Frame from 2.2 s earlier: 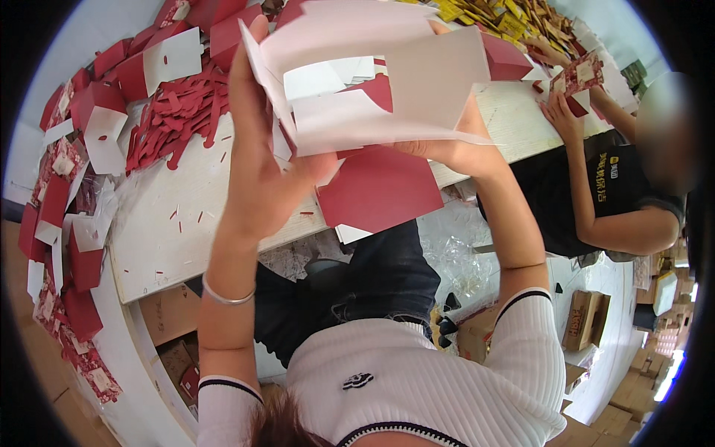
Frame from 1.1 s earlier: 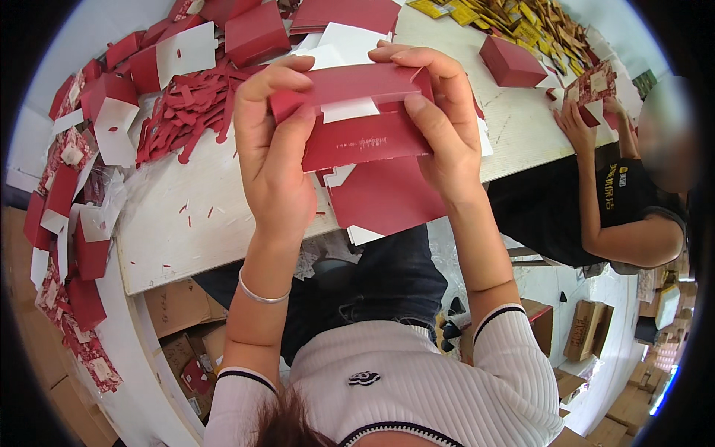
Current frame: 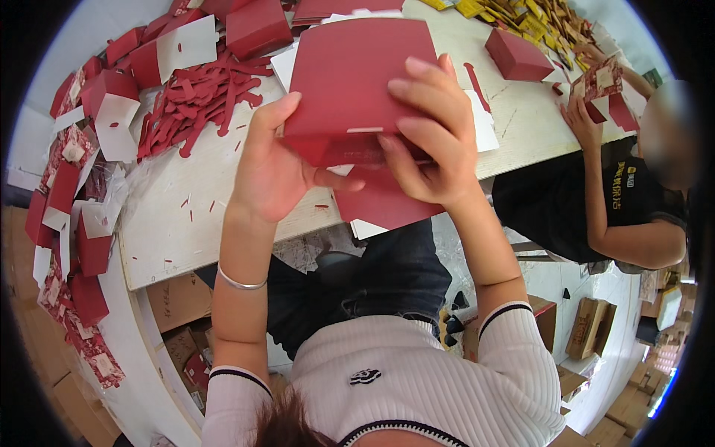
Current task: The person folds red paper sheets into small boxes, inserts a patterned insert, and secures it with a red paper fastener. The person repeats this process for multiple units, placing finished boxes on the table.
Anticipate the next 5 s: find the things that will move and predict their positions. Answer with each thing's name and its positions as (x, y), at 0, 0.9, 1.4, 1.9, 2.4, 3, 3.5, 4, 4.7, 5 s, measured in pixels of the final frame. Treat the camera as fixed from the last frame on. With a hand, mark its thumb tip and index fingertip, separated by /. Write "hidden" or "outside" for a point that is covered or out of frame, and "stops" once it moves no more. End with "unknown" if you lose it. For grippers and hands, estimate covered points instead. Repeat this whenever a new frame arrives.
red floral gift box: (360, 95) (351, 154) (347, 163) (350, 159) stops
red handle strip: (477, 86) (477, 86) (477, 86) (475, 84) (469, 82) (493, 77) (349, 182) (363, 247) stops
left hand: (281, 90)/(347, 89) (221, 107)/(323, 118) (340, 182)/(340, 155) (297, 171)/(327, 181) (231, 174)/(284, 206) (244, 196)/(288, 206) (327, 164)/(326, 157) (355, 233)/(342, 206) (350, 234)/(318, 225) (348, 233)/(323, 200)
right hand: (387, 130)/(397, 121) (409, 148)/(424, 149) (380, 179)/(357, 151) (472, 87)/(486, 89) (467, 87)/(475, 92) (488, 58)/(492, 48) (392, 187)/(383, 136) (376, 287)/(382, 268) (385, 268)/(391, 264) (386, 265)/(394, 265)

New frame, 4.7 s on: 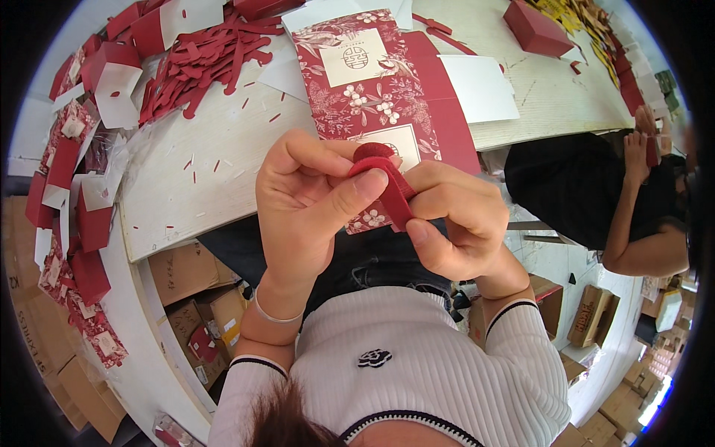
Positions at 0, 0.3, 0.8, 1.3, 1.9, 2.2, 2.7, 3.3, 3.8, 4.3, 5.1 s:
red floral gift box: (363, 101) (363, 101) (363, 101) (363, 101) (364, 118) (367, 119) (371, 122) (372, 120) (379, 116) (397, 83) outside
red handle strip: (391, 190) (391, 189) (399, 181) (419, 195) (373, 103) (372, 100) (368, 94) (388, 78) (381, 59) outside hidden
left hand: (371, 183)/(334, 171) (370, 180)/(342, 142) (360, 176)/(355, 147) (386, 193)/(383, 169) (363, 143)/(370, 143) (371, 136)/(377, 129) (314, 124)/(355, 106) (351, 119)/(366, 115) (358, 127)/(369, 121) (348, 65)/(360, 38) (390, 126)/(363, 51)
right hand: (408, 225)/(415, 220) (409, 222)/(418, 221) (414, 211)/(420, 207) (399, 211)/(408, 179) (394, 114)/(387, 100) (396, 109)/(386, 95) (397, 103)/(385, 93) (401, 90)/(393, 61) (389, 68)/(379, 51) outside (522, 23)/(511, 21)

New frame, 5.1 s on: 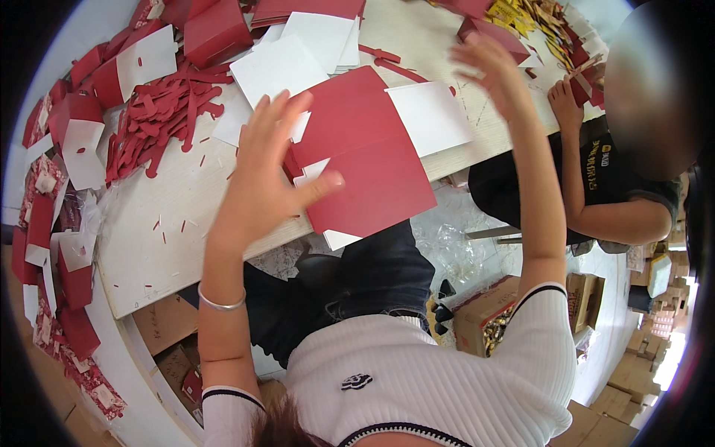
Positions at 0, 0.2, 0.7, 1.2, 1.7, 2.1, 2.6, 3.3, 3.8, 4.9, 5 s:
red floral gift box: (360, 151) (353, 152) (348, 127) (301, 140) (337, 121) (334, 63) (360, 96) (289, 136) (297, 139) (287, 123) (285, 138)
left hand: (340, 179)/(308, 102) (357, 220)/(338, 145) (341, 162)/(261, 76) (272, 114)/(282, 93) (204, 145)/(239, 73) (301, 97)/(180, 5) (273, 119)/(259, 13) (226, 130)/(211, 98) (274, 165)/(225, 112) (236, 176)/(223, 92) (235, 199)/(219, 99)
right hand: (473, 41)/(462, 39) (441, 112)/(421, 108) (397, 79)/(391, 83) outside (389, 160)/(402, 32) (387, 95)/outside (407, 84)/(434, 17) (365, 123)/(353, 62) (375, 136)/(372, 92) (449, 106)/(414, 64) (455, 75)/(414, 35)

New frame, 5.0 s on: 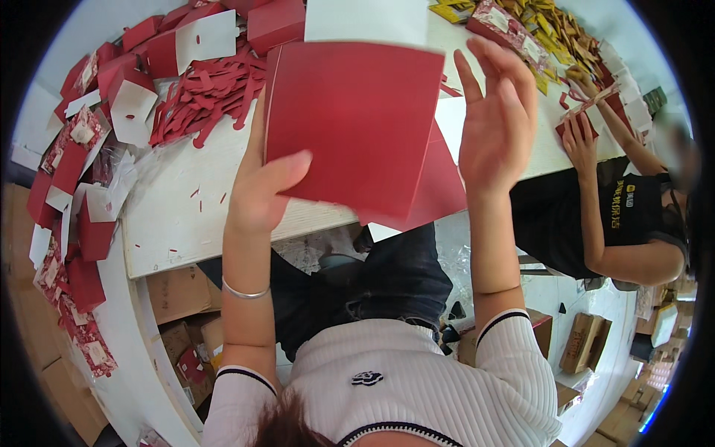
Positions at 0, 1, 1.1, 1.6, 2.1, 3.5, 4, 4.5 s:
red floral gift box: (352, 123) (316, 163) (301, 158) (298, 146) (382, 123) (374, 120) stops
red handle strip: (450, 89) (450, 89) (450, 89) (450, 89) (454, 57) (408, 145) (417, 169) (390, 134)
left hand: (298, 166)/(291, 81) (320, 207)/(318, 180) (311, 199)/(309, 173) (300, 206)/(289, 165) (378, 143)/(377, 127) (381, 143)/(392, 130) (393, 172)/(400, 151) (357, 169)/(365, 182)
right hand: (498, 92)/(468, 56) (362, 203)/(322, 183) (358, 189)/(323, 167) (448, 95)/(460, 81) (448, 66)/(453, 66) (416, 171)/(422, 169) (410, 177)/(411, 155) (422, 125)/(415, 116)

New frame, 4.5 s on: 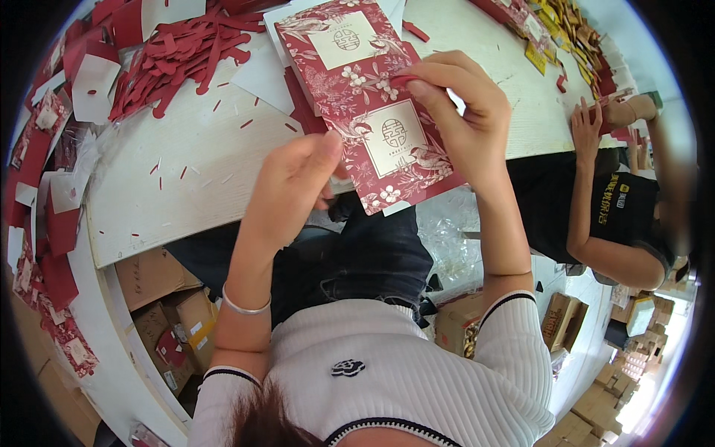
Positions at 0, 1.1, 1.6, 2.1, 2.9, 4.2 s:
red floral gift box: (363, 101) (357, 104) (370, 102) (359, 112) (398, 108) (381, 88)
red handle strip: (402, 80) (419, 71) (447, 43) (439, 31) (424, 11) outside
left hand: (334, 137)/(343, 152) (318, 92)/(348, 91) (334, 95)/(364, 94) (320, 110)/(351, 104) (373, 104)/(406, 106) (352, 78)/(350, 43)
right hand: (415, 89)/(407, 78) (372, 83)/(366, 76) (383, 71)/(378, 65) (370, 95)/(366, 94) (380, 63)/(370, 41) (393, 54)/(402, 36)

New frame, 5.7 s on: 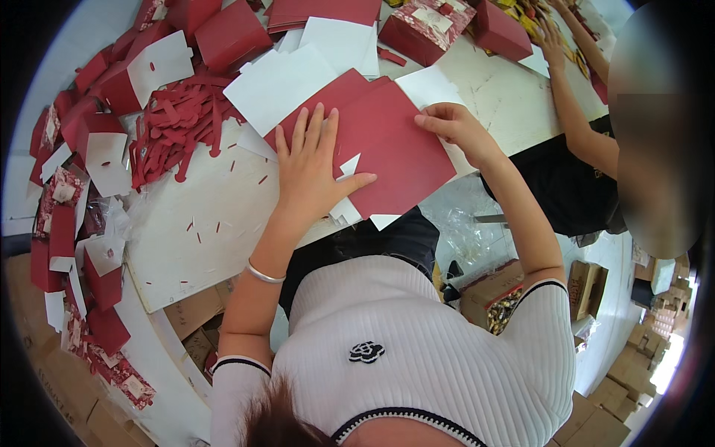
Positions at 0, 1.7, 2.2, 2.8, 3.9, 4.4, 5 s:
red floral gift box: (369, 145) (427, 53) hidden (132, 36) (160, 117) (211, 136) (163, 200)
left hand: (369, 177)/(331, 112) (377, 236)/(250, 21) (260, 89)/(207, 25) (237, 106)/(197, 12) (253, 95)/(226, 73) (291, 185)/(278, 180) (153, 199)/(133, 148)
right hand: (418, 119)/(419, 121) outside (379, 61)/outside (373, 81)/outside (340, 69)/(310, 25) (344, 48)/(314, 37) (231, 211)/(187, 151)

